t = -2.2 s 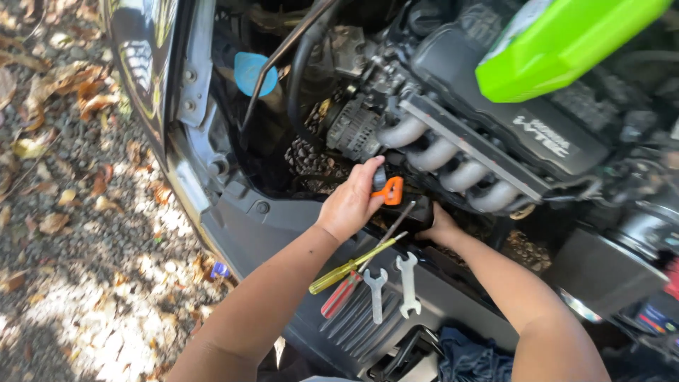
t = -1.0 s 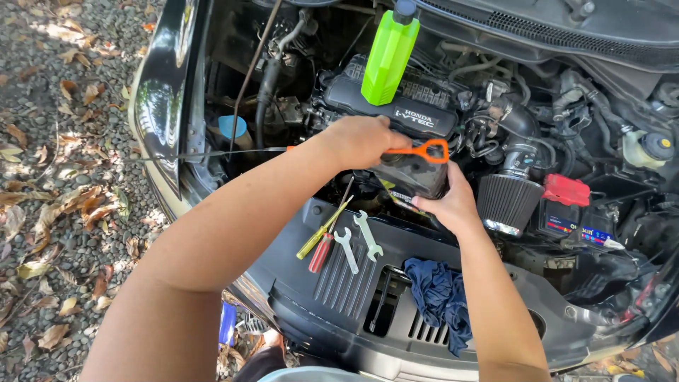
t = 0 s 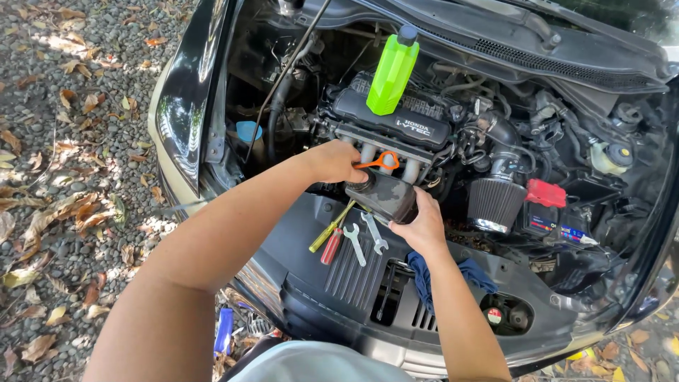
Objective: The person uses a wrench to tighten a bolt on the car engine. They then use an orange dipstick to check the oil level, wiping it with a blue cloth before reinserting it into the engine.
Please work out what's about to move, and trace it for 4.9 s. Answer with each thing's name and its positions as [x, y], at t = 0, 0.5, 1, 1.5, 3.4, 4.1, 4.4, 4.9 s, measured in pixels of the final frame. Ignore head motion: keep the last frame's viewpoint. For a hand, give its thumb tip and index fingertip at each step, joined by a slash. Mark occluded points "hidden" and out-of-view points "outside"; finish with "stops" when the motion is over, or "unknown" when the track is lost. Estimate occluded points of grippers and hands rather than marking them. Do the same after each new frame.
orange-handled dipstick: [379, 162] [388, 152] [415, 159] [434, 83] [491, 191] [457, 182] [448, 180] [429, 178]
black plastic oil bottle: [383, 196] [392, 198] [418, 209] [459, 103] [441, 99] stops
left hand: [366, 176]/[356, 168] [386, 171]/[368, 155] [407, 176]/[390, 167] [420, 105]/[406, 103] [316, 188]/[312, 173] stops
right hand: [392, 225]/[411, 190] [393, 226]/[419, 195] [422, 227]/[434, 192] [442, 120]/[467, 106] [514, 187]/[516, 184] [467, 177]/[471, 174] [457, 176]/[461, 172] [436, 176]/[438, 170]

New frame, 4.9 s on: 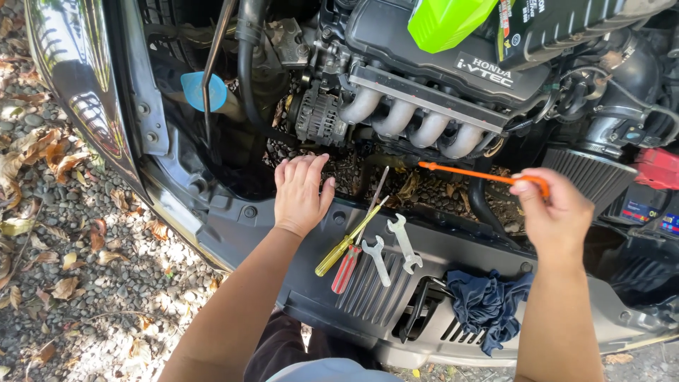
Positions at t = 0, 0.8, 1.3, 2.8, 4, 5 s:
orange-handled dipstick: [507, 180] [390, 155] [370, 146] [367, 148] [376, 159] [366, 152]
left hand: [330, 180]/[325, 156] [331, 180]/[324, 157] [332, 178]/[326, 155] [332, 177]/[326, 154] [340, 175]/[336, 164] [329, 176]/[322, 172]
right hand: [521, 180]/[526, 170] [403, 159]/[408, 160] [380, 144]/[387, 148] [374, 153]/[368, 145] [503, 224]/[514, 212] [363, 166]/[362, 159]

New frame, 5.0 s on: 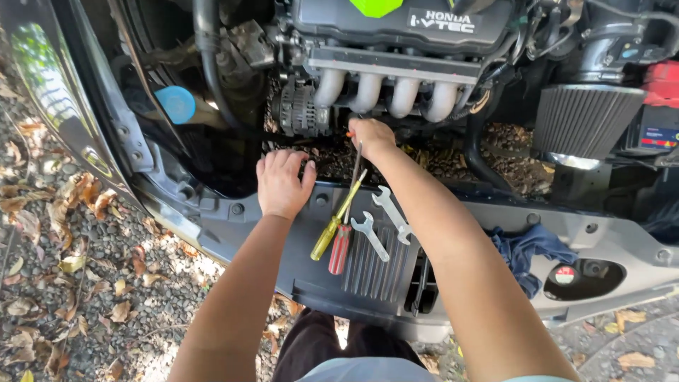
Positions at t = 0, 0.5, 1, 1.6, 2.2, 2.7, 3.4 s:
left hand: [310, 162]/[304, 159] [302, 166]/[299, 164] [296, 166]/[297, 166] [294, 173]/[294, 173] [298, 167]/[298, 170] stops
right hand: [351, 149]/[350, 142] [449, 153]/[446, 146] [463, 150]/[454, 145] [483, 149]/[470, 147] [433, 157]/[415, 156] [434, 166]/[424, 168] [458, 159]/[448, 155]

